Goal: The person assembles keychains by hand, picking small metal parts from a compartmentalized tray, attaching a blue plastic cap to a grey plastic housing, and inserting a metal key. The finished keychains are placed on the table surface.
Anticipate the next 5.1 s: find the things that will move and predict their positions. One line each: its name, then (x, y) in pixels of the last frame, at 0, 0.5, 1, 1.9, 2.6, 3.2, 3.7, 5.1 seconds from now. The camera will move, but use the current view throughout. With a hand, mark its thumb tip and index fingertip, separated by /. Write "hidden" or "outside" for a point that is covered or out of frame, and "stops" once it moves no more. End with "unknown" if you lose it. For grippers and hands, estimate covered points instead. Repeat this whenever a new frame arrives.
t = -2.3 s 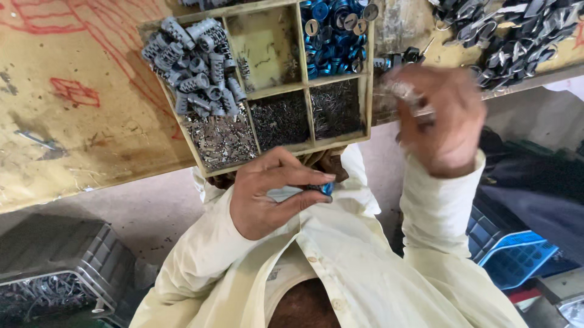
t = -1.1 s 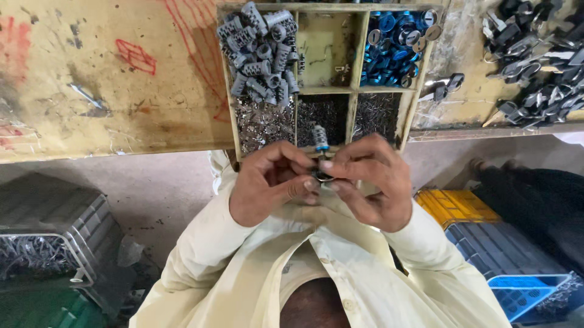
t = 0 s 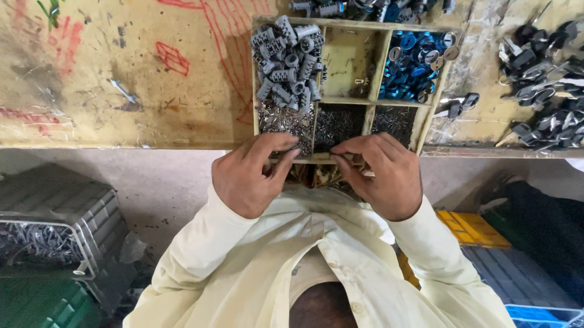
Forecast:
small metal shutter piece: hidden (290, 142) (341, 165) (354, 172) (365, 175) (378, 163) (375, 161) (324, 163)
left hand: (294, 152)/(288, 141) (284, 153)/(283, 141) (321, 175)/(325, 164) (345, 178)/(350, 167) (356, 181)/(362, 174) (362, 166)/(376, 165) (363, 165)/(376, 163) (315, 174)/(315, 161)
right hand: (336, 159)/(342, 149) (342, 158)/(338, 146) (359, 167)/(366, 161) (363, 170)/(380, 162) (404, 153)/(399, 141) (378, 171)/(391, 170) (382, 166)/(394, 166) (350, 149)/(352, 137)

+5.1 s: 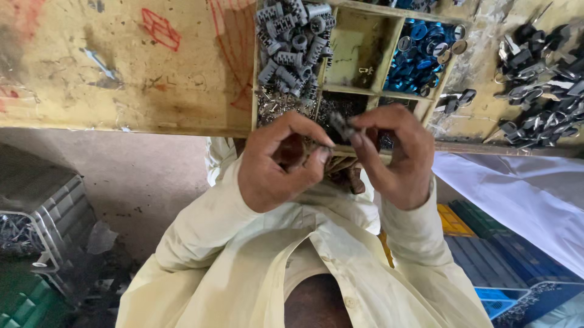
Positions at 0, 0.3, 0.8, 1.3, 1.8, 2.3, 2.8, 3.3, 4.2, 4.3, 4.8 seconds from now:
pair of black-headed keys on a ring: (458, 100) (458, 100) (458, 100) (458, 100) (458, 100) (458, 100) (458, 100) (474, 147) (474, 132) (474, 130) (474, 123)
grey lock housing: (341, 126) (359, 162) (338, 155) (351, 177) (343, 152) (341, 147) (331, 176) (333, 154) (292, 179) (291, 184) (463, 92)
blue lock cap: hidden hidden hidden hidden hidden (346, 152) (339, 178) (342, 159) (302, 181) (301, 187) (465, 107)
small metal shutter piece: (328, 149) (354, 165) hidden hidden hidden hidden hidden hidden hidden hidden hidden
left hand: (318, 161)/(318, 146) (339, 173)/(341, 163) (341, 167)/(326, 153) (354, 186)/(365, 156) (350, 169)/(364, 141) (352, 164)/(371, 140) (352, 198)/(361, 175) (357, 167)/(369, 151) (318, 192)/(317, 182) (319, 197)/(317, 188) (313, 156)/(310, 139)
right hand: (355, 134)/(358, 122) (360, 167)/(370, 150) (361, 160)/(357, 147) (345, 180)/(376, 187) (435, 91)/(448, 87) (375, 160)/(384, 151) (376, 188)/(372, 178) (506, 154)/(537, 149) (381, 202)/(382, 196) (376, 210)/(377, 204) (483, 121)/(505, 110)

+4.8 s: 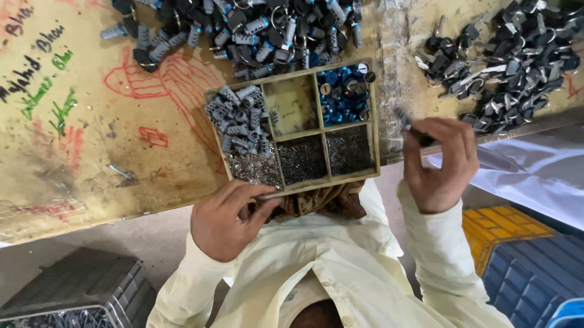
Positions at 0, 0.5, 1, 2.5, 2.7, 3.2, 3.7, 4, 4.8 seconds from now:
pair of black-headed keys on a ring: (420, 137) (405, 122) stops
grey lock housing: (401, 115) (389, 110) stops
blue lock cap: (407, 126) (393, 118) stops
small metal shutter piece: hidden hidden (269, 220) (295, 183) (270, 190) (286, 189) (310, 193) (319, 192) (321, 190)
left hand: (275, 204)/(268, 192) (257, 196)/(255, 189) (259, 218)/(266, 216) (288, 196)/(288, 183) (267, 192)/(270, 183) (281, 197)/(281, 187) (302, 201)/(304, 191) (310, 202)/(310, 192) (312, 194)/(316, 187)
right hand: (400, 137)/(406, 125) (308, 177)/(299, 168) (295, 180)/(295, 170) (321, 183)/(323, 176) (311, 175)/(311, 167) (338, 169)/(336, 164) (357, 164)/(360, 161) (345, 186)/(349, 177) (327, 195)/(333, 187)

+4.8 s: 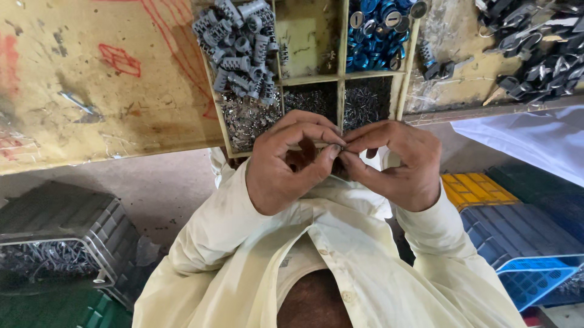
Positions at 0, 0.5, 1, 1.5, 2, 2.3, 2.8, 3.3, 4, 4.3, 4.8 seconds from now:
grey lock housing: hidden hidden hidden (320, 151) (327, 157) (321, 155) (336, 137) (306, 144) (331, 152) (333, 151) (334, 148)
small metal shutter piece: (341, 148) (403, 124) (294, 143) (312, 170) (317, 159) hidden hidden hidden hidden hidden hidden
left hand: (332, 153)/(337, 144) (397, 140)/(396, 126) (286, 152)/(287, 142) (304, 174)/(304, 163) (311, 167)/(306, 157) (312, 163)/(297, 155) (321, 174)/(317, 141) (300, 163)/(306, 143) (322, 167)/(333, 142) (325, 166)/(336, 142) (326, 161)/(337, 129)
right hand: (346, 154)/(358, 145) (400, 132)/(411, 134) (312, 75)/(309, 61) (330, 165)/(324, 147) (335, 157)/(333, 144) (331, 147)/(327, 141) (332, 147)/(344, 132) (365, 70)/(365, 67) (371, 64)/(379, 56) (360, 62)/(371, 48) (354, 141)/(359, 117)

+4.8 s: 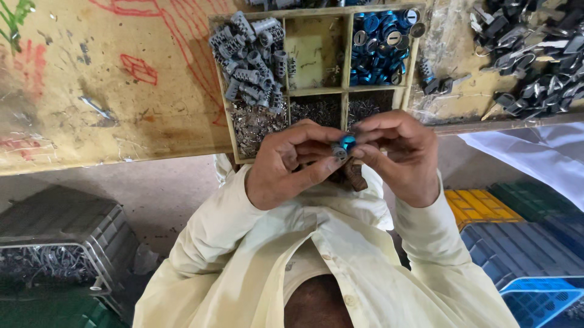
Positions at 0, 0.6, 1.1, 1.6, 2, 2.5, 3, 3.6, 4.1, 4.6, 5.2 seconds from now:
pair of black-headed keys on a ring: (441, 86) (441, 86) (441, 86) (436, 150) (357, 157) (338, 181) hidden hidden hidden hidden hidden
grey lock housing: (426, 68) (426, 68) (426, 68) (420, 111) (374, 116) (311, 199) hidden hidden hidden hidden hidden
blue lock cap: (430, 77) (430, 77) (430, 77) (428, 122) (368, 128) (330, 194) hidden hidden hidden hidden hidden
grey lock housing: (339, 153) (331, 155) (355, 177) (355, 171) (329, 180) (293, 192) hidden hidden hidden hidden hidden
blue lock cap: (348, 142) (339, 156) (365, 178) (367, 174) hidden hidden hidden hidden hidden hidden hidden
small metal shutter piece: hidden hidden hidden hidden hidden hidden hidden (266, 143) (292, 152) (326, 148) (333, 147)
left hand: (332, 165)/(343, 135) (327, 163)/(333, 139) (355, 193)/(364, 165) (353, 185)/(365, 163) (339, 176)/(346, 166) (297, 202)/(298, 178) (273, 147)/(266, 138) (261, 147)/(255, 138) (282, 163)/(277, 153) (313, 157)/(321, 148) (321, 152)/(327, 141)
right hand: (358, 148)/(363, 125) (350, 159)/(352, 149) (392, 134)/(400, 128) (431, 172)/(460, 146) (357, 169)/(388, 159) (343, 204)/(342, 174) (322, 138)/(324, 126) (322, 145)/(327, 135) (317, 148)/(322, 140) (348, 145)/(345, 139) (344, 147)/(341, 145)

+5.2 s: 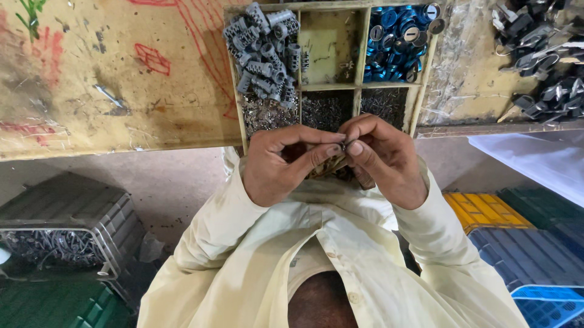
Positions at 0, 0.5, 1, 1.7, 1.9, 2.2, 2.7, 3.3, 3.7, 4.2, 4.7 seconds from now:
grey lock housing: hidden hidden hidden hidden hidden hidden hidden (299, 79) (350, 156) (336, 150) (332, 145)
small metal shutter piece: (343, 144) (340, 146) (349, 150) (362, 147) (361, 145) (356, 147) (302, 161) (287, 138) (340, 158) hidden hidden
left hand: (331, 149)/(338, 138) (332, 154)/(334, 143) (339, 157)/(340, 146) (351, 151)/(363, 147) (349, 148)/(362, 145) (346, 155)/(349, 145) (300, 170)/(302, 161) (283, 142)/(279, 130) (328, 166)/(327, 154) (328, 163)/(316, 151) (324, 157)/(313, 146)
right hand: (354, 145)/(351, 142) (371, 125)/(378, 118) (382, 122)/(386, 120) (369, 152)/(380, 149) (368, 148)/(382, 145) (364, 152)/(375, 150) (324, 166)/(314, 162) (306, 90)/(311, 75) (352, 160)/(357, 144) (351, 151)/(345, 140) (345, 151)/(342, 138)

